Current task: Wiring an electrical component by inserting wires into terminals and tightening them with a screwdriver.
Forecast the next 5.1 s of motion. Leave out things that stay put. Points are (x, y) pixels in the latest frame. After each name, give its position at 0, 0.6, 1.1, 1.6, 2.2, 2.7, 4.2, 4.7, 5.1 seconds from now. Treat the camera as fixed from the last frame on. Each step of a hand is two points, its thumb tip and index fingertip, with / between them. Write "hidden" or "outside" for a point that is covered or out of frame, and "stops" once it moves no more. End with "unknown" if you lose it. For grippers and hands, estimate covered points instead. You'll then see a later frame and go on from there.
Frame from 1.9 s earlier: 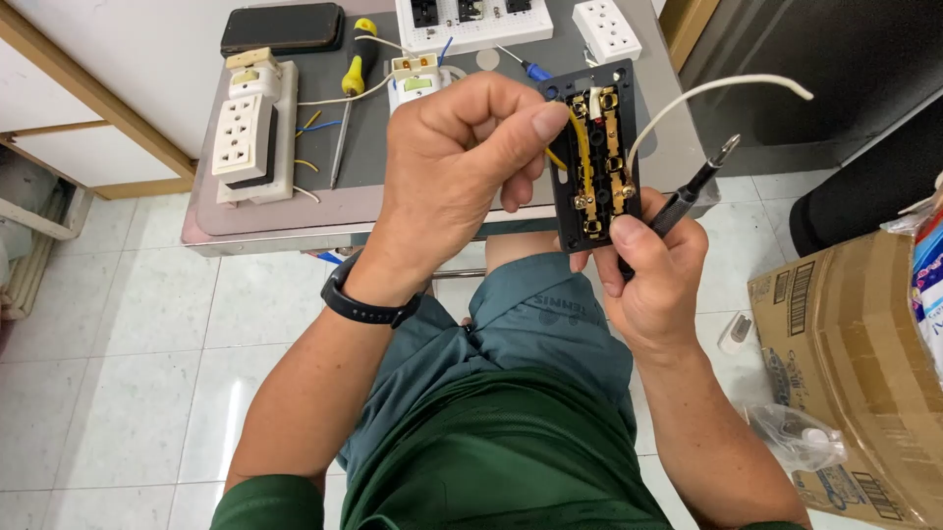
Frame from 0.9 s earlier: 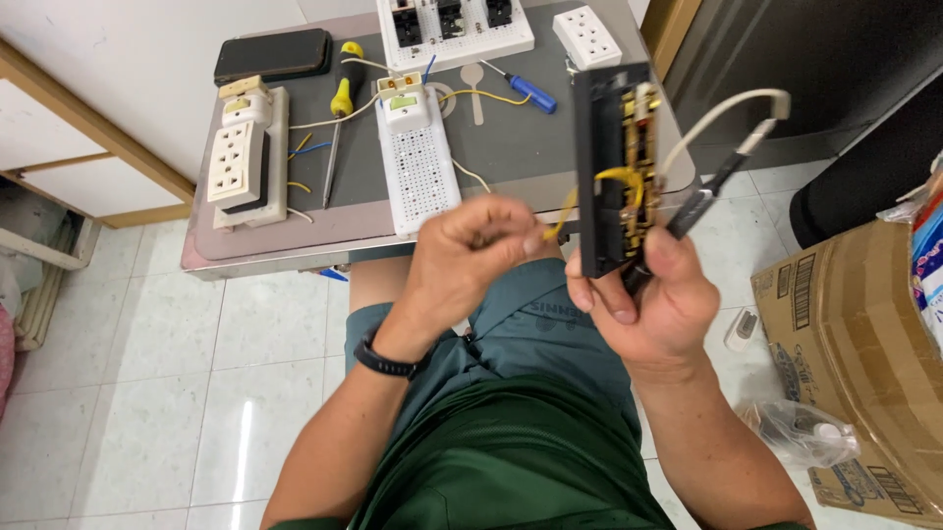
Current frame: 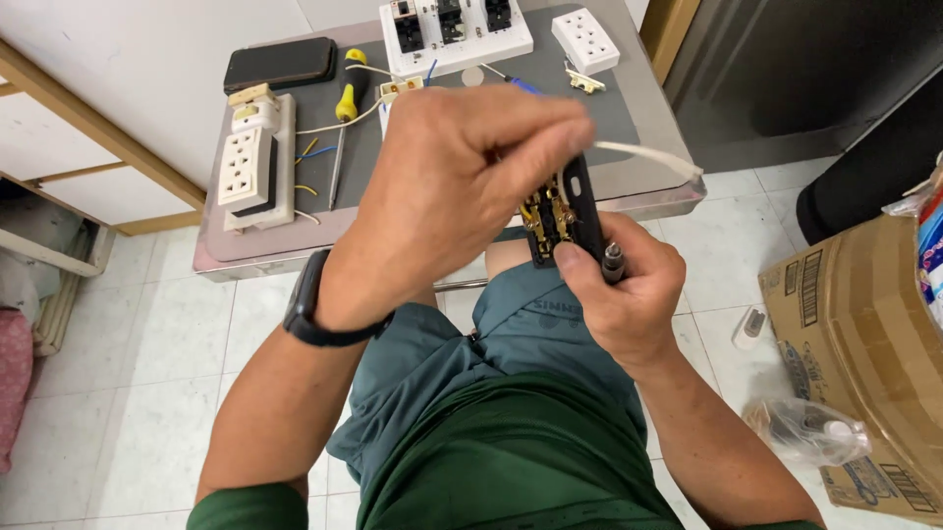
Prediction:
black socket base with brass terminals and attached wires: (557, 203) (571, 187) (554, 194) (544, 208) (516, 189) (527, 216) (406, 81) (406, 84) (420, 96)
black precision screwdriver with blue cap: (613, 264) (624, 283) (608, 291) (578, 307) (564, 278) (554, 258) (461, 70) (433, 70) (442, 79)
left hand: (585, 123)/(535, 173) (604, 191)/(594, 200) (534, 231)/(500, 251) (528, 196)/(512, 216) (526, 209)/(476, 229) (529, 262)/(489, 253) (428, 77)/(353, 99) (385, 139)/(382, 96) (370, 115)/(373, 127)
right hand: (565, 247)/(570, 241) (574, 256)/(580, 243) (563, 252)/(581, 272) (550, 254)/(559, 237) (593, 297)/(578, 267) (525, 249)/(536, 237) (441, 39)/(454, 45) (407, 43)/(406, 68) (414, 53)/(426, 75)

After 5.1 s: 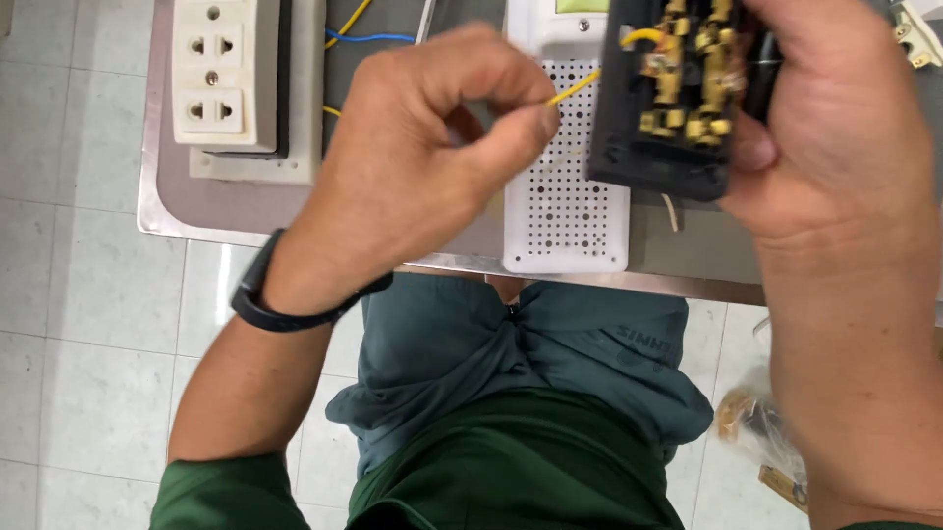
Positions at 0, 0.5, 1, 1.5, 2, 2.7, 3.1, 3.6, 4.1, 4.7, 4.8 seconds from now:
black socket base with brass terminals and attached wires: (675, 81) (725, 105) (717, 106) (732, 115) (645, 113) (606, 122) (601, 141) (569, 140) (570, 109) (571, 122) (575, 124)
black precision screwdriver with blue cap: (763, 71) (827, 100) (813, 108) (830, 120) (764, 107) (718, 111) (698, 136) (670, 164) (665, 133) (678, 151) (677, 150)
left hand: (553, 110)/(550, 138) (576, 113)/(584, 134) (591, 126)/(599, 148) (605, 173)/(617, 164) (659, 268)/(685, 62) (626, 240)/outside (613, 244)/(710, 4) (574, 249)/(668, 9) (574, 217)/(621, 42) (578, 234)/(636, 52) (581, 233)/(643, 53)
right hand: outside/(725, 36) outside/(774, 83) (776, 10)/(768, 51) (794, 28)/(787, 48) outside/(739, 40) (616, 176)/(623, 160) (640, 150)/(646, 155) (622, 166)/(655, 203) (626, 148)/(715, 201) (640, 147)/(683, 197) (637, 149)/(681, 198)

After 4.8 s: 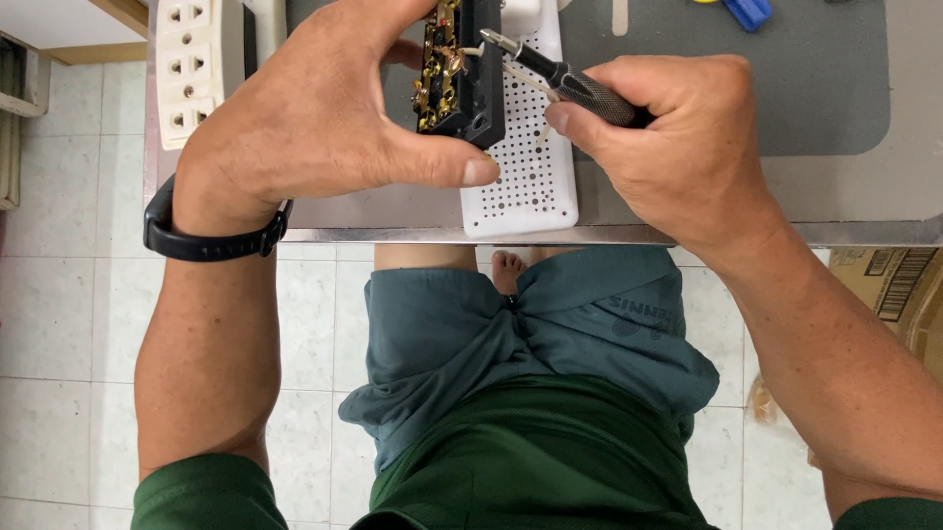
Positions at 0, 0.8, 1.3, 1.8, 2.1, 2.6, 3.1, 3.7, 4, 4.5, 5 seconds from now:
black socket base with brass terminals and attached wires: (461, 66) (451, 101) (479, 115) (463, 148) (437, 175) (521, 250) (530, 247) (516, 168) (526, 148) (503, 143) (511, 151)
black precision screwdriver with blue cap: (588, 93) (577, 141) (665, 220) (609, 277) (509, 304) (575, 341) (594, 325) (591, 321) (684, 359) (656, 254) (606, 180)
white perforated board with green switch: (523, 106) (523, 106) (523, 106) (523, 106) (505, 137) (551, 197) (523, 168) (504, 116) (512, 89) (495, 80) (481, 85)
left hand: (491, 167)/outside (486, 200)/outside (512, 179)/(553, 5) (487, 242)/(515, 95) (479, 253)/(489, 122) (534, 336)/(576, 198) (558, 326)/(540, 206) (553, 260)/(502, 125) (541, 271)/(507, 103) (514, 237)/(438, 117) (520, 245)/(453, 153)
right hand: (554, 99)/(600, 136) (536, 143)/(557, 145) (609, 237)/(591, 197) (565, 277)/(535, 267) (477, 302)/(441, 259) (541, 325)/(489, 326) (545, 336)/(503, 334) (612, 294)/(608, 310) (647, 314)/(622, 300) (555, 225)/(609, 166) (543, 214)/(582, 116)

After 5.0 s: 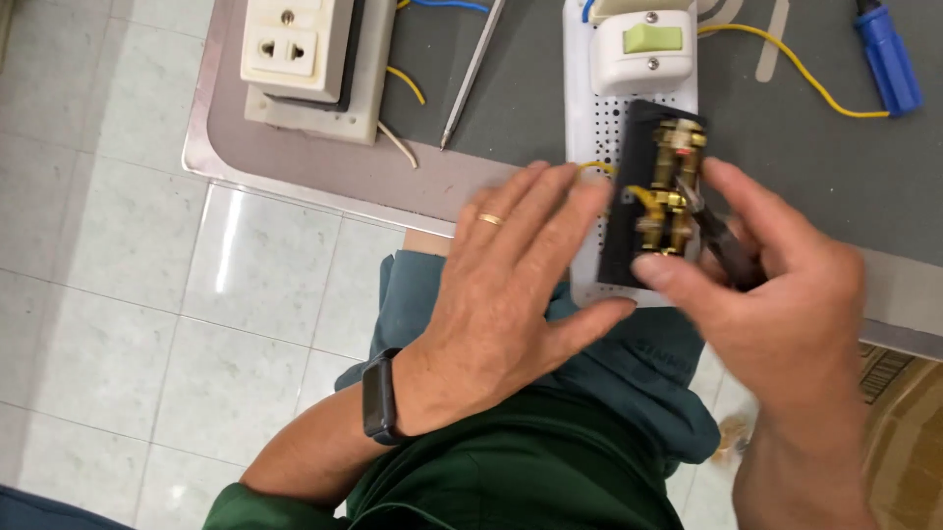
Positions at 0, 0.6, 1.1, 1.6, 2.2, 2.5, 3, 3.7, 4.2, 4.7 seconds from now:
black socket base with brass terminals and attached wires: (656, 199) (660, 216) (684, 267) (843, 301) (818, 247) (811, 279) (799, 282) (684, 284) (706, 220) (703, 161)
black precision screwdriver with blue cap: (728, 247) (704, 251) (707, 301) (776, 309) (754, 281) (735, 275) (728, 298) (649, 343) (786, 192) (727, 215)
white perforated board with green switch: (626, 110) (635, 124) (649, 140) (761, 119) (745, 72) (739, 84) (709, 91) (614, 129) (627, 99) (626, 69)
left hand: (628, 299)/(597, 188) (623, 335)/(574, 239) (621, 309)/(605, 368) (706, 277)/(728, 258) (718, 203)/(704, 229) (693, 268)/(675, 288) (556, 308)/(572, 299) (639, 297)/(616, 179) (645, 274)/(704, 113) (638, 248)/(678, 89)
right hand: (645, 263)/(717, 171) (668, 277)/(721, 180) (677, 308)/(725, 217) (753, 311)/(792, 306) (742, 294)/(875, 212) (744, 253)/(847, 201) (752, 255)/(851, 244) (666, 356)/(678, 271) (758, 190)/(747, 259) (707, 233)/(778, 275)

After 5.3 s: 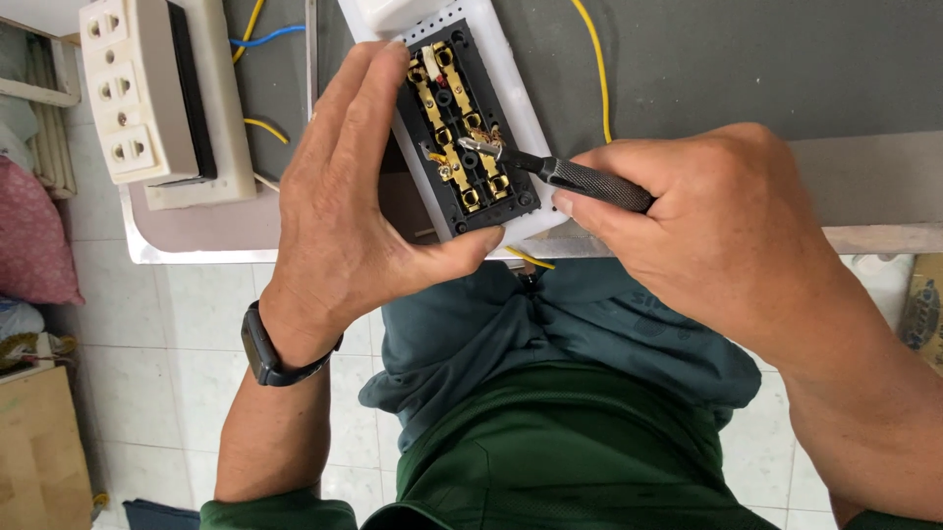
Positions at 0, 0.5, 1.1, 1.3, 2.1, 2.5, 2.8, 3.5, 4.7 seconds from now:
black socket base with brass terminals and attached wires: (464, 132) (465, 128) (489, 89) (484, 62) (488, 74) (496, 67) (501, 59) (503, 80) (507, 88)
black precision screwdriver with blue cap: (586, 181) (589, 179) (698, 151) (852, 67) (843, 29) (819, 34) (820, 41) (819, 27) (612, 51)
white perforated board with green switch: (449, 37) (444, 33) outside stops
left hand: (495, 214)/(395, 53) (509, 220)/(425, 70) (518, 211)/(463, 14) (513, 197)/outside (513, 199)/outside (518, 202)/outside (516, 195)/outside (514, 194)/outside (496, 205)/(476, 5)
right hand: (574, 191)/(577, 180) (572, 189)/(577, 181) (629, 164)/(648, 111) (772, 77)/(802, 19) (798, 51)/(804, 1) (781, 54)/(792, 13) (783, 58)/(787, 23) (809, 61)/outside (583, 89)/(627, 23)

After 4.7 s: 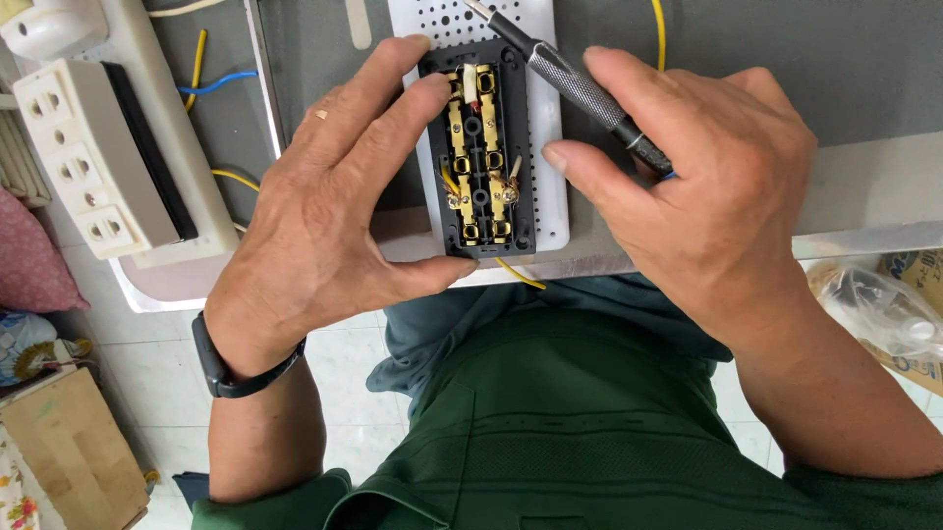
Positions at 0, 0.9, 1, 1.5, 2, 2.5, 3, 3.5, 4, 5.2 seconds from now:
black socket base with brass terminals and attached wires: (480, 150) (477, 145) (477, 143) (442, 161) (438, 155) (459, 159) (458, 164) (455, 164) (441, 152) (448, 149)
black precision screwdriver with blue cap: (584, 93) (584, 95) (586, 93) (608, 99) outside hidden outside outside (866, 123) (714, 242)
small silver screw: outside outside outside outside outside outside outside outside (642, 132) (549, 225)
left hand: (482, 253)/(438, 83) (485, 247)/(449, 96) (487, 244)/(449, 96) (471, 265)/(391, 107) (442, 259)/(414, 93) (457, 264)/(428, 97) (449, 265)/(423, 101) (456, 264)/(418, 99) (446, 245)/(402, 105) (454, 243)/(405, 103)
right hand: (557, 128)/(597, 68) (559, 131)/(604, 73) (562, 130)/(604, 73) (586, 149)/(630, 51) outside unknown

